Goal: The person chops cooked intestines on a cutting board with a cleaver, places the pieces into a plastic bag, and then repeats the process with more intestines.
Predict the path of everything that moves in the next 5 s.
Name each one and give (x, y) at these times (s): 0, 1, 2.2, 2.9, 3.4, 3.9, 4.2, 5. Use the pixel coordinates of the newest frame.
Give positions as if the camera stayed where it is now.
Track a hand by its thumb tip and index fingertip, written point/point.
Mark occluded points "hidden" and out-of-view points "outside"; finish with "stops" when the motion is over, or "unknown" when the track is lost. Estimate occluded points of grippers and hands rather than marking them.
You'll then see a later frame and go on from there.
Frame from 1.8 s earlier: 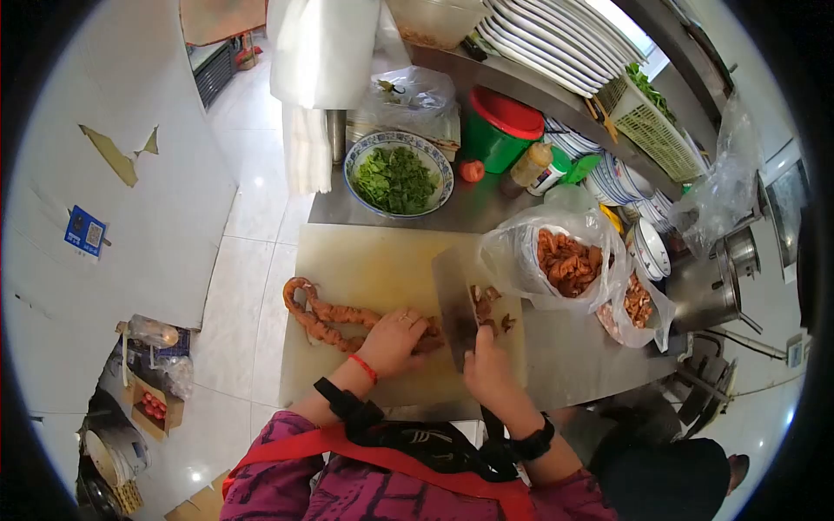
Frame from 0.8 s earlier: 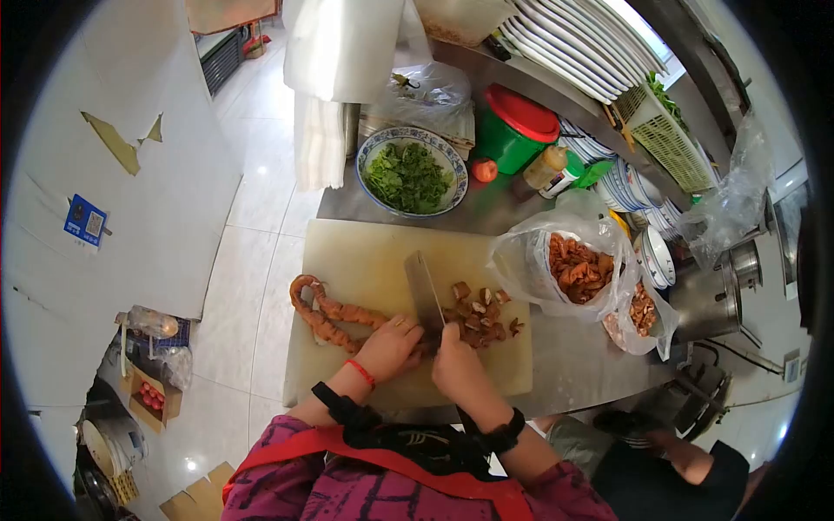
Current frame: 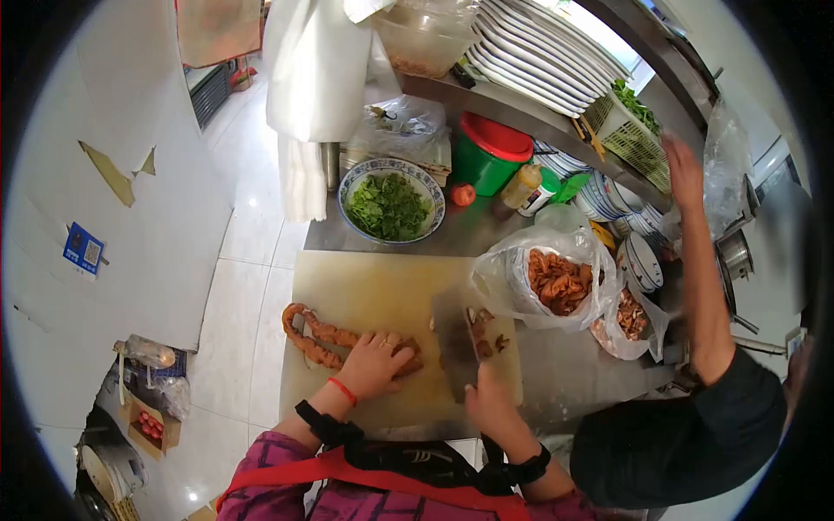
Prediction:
steel cleaver: (455, 339) (468, 338) (460, 339) (453, 315) (430, 323) (439, 349) (426, 312) (431, 334)
long folded cooked intestine: (334, 344) (370, 364) (367, 361) (364, 360) (357, 360) (355, 358) stops
left hand: (403, 372)/(405, 355) (443, 372)/(443, 348) (442, 377)/(444, 357) (435, 375)/(438, 355) (428, 381)/(431, 359) (421, 384)/(423, 365) (421, 384)/(421, 364) (405, 385)/(407, 361)
right hand: (469, 387)/(479, 374) (482, 389)/(490, 380) (484, 388)/(491, 376) (466, 364)/(473, 351) (458, 373)/(462, 361) (467, 393)/(471, 383) (444, 360)/(450, 349) (448, 376)/(457, 362)

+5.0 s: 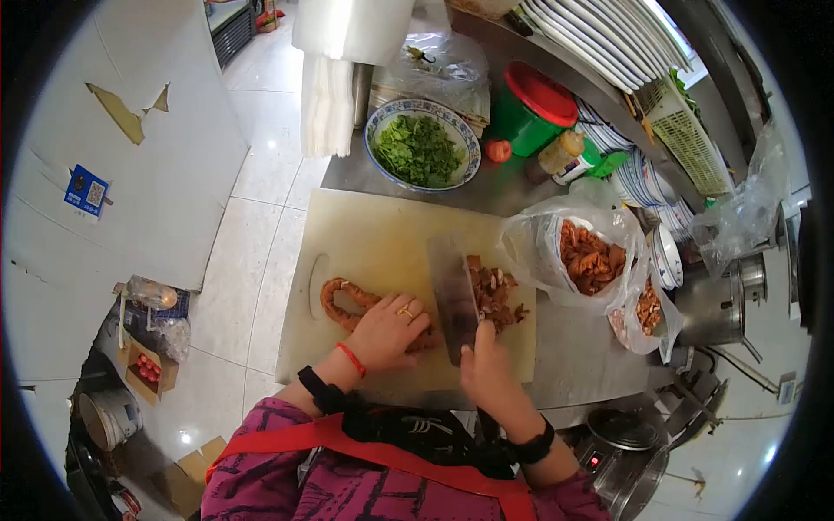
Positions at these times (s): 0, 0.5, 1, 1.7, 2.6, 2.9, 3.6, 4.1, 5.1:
steel cleaver: (453, 294) (439, 262) (414, 281) (406, 297) (470, 399) (484, 359) (583, 370) (656, 357) (616, 367)
heap of chopped intestine pieces: (495, 294) (495, 294) (495, 294) (495, 294) (476, 295) (467, 291) (567, 323) (649, 314) (647, 306)
left hand: (417, 348)/(423, 321) (416, 345)/(416, 323) (406, 345)/(407, 327) (395, 349)/(395, 334) (487, 333)/(475, 284) (501, 337)/(490, 293) (614, 360)/(630, 331) (663, 342)/(665, 319) (592, 325)/(598, 309)
right hand: (466, 344)/(478, 330) (443, 323)/(455, 307) (434, 345)/(443, 328) (428, 360)/(433, 342) (511, 378)/(517, 362) (486, 376)/(493, 353) (581, 398)/(588, 382) (654, 367)/(654, 359) (624, 395)/(624, 382)

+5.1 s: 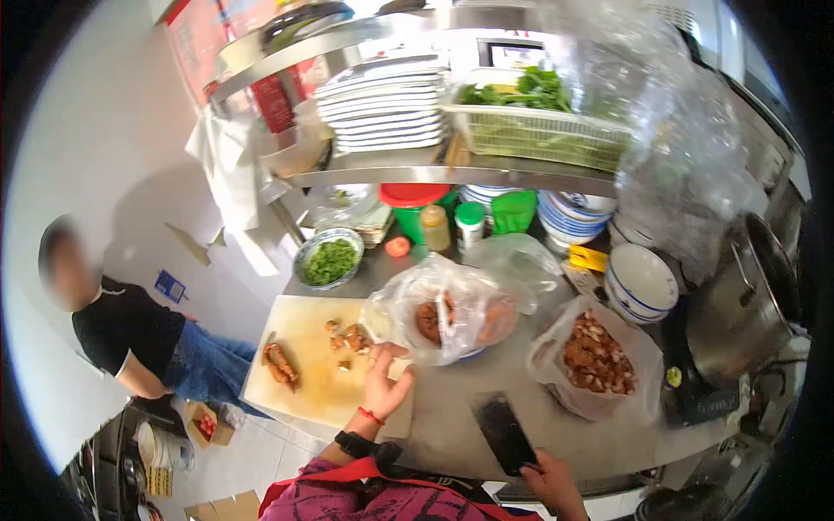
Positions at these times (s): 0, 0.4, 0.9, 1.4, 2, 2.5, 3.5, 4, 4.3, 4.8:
steel cleaver: (503, 432) (398, 360) (366, 368) (379, 377) (579, 400) (637, 388) (603, 447) (508, 417) (344, 372) (342, 380)
long folded cooked intestine: (279, 363) (279, 363) (279, 363) (279, 363) (279, 363) (279, 363) (279, 363) (279, 363) (283, 369) (303, 366)
small handful of chopped intestine pieces: (349, 339) (359, 342) (361, 372) (370, 374) (575, 411) (603, 341) hidden hidden hidden hidden
left hand: (411, 371)/(406, 354) (344, 334)/(338, 315) (361, 384)/(359, 357) (378, 379)/(371, 362) (577, 428)/(589, 415) (620, 348)/(620, 335) (607, 309)/(611, 303) (341, 362)/(347, 346) (274, 375)/(280, 353) (292, 372)/(292, 359)
right hand: (524, 470)/(524, 453) (428, 400)/(424, 388) (381, 406)/(384, 391) (380, 413)/(384, 410) (560, 449)/(564, 435) (624, 420)/(630, 410) (586, 493)/(591, 485) (499, 474)/(506, 457) (352, 427)/(358, 411) (345, 421)/(351, 406)

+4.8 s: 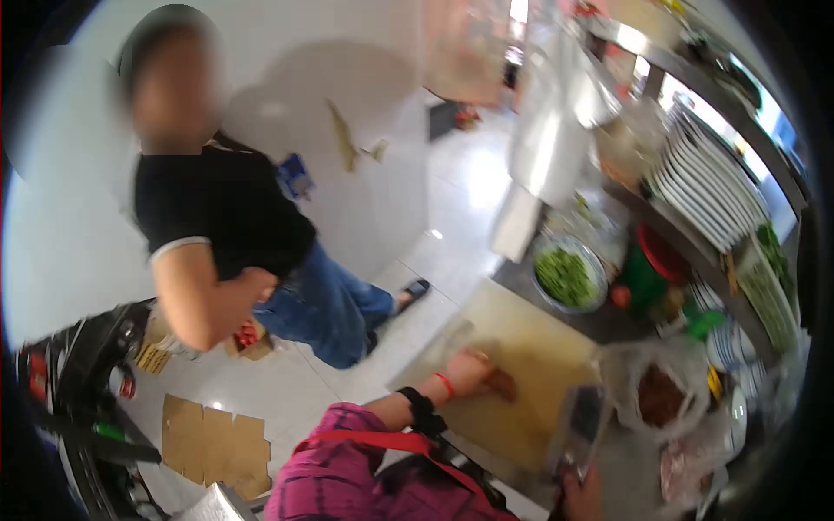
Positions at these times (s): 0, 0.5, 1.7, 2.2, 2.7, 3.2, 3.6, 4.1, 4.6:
steel cleaver: (577, 432) (570, 413) (555, 369) (538, 374) (537, 394) (538, 382) (526, 358) (521, 390) (521, 388)
long folded cooked intestine: (495, 382) (531, 409) (508, 406) (519, 409) (517, 408) (516, 410) (514, 413) (506, 415) (498, 416)
left hand: (488, 389)/(491, 370) (532, 420)/(533, 394) (531, 419)/(537, 412) (524, 419)/(526, 413) (518, 418)/(520, 411) (514, 417)/(519, 408) (511, 419)/(516, 410) (501, 419)/(506, 409) (498, 420)/(501, 406)
right hand: (568, 477)/(576, 461) (569, 455)/(578, 445) (556, 413)/(564, 407) (547, 422)/(553, 416) (549, 438)/(554, 431) (545, 425)/(553, 419) (531, 406)/(540, 397) (532, 434)/(538, 425) (529, 438)/(537, 431)

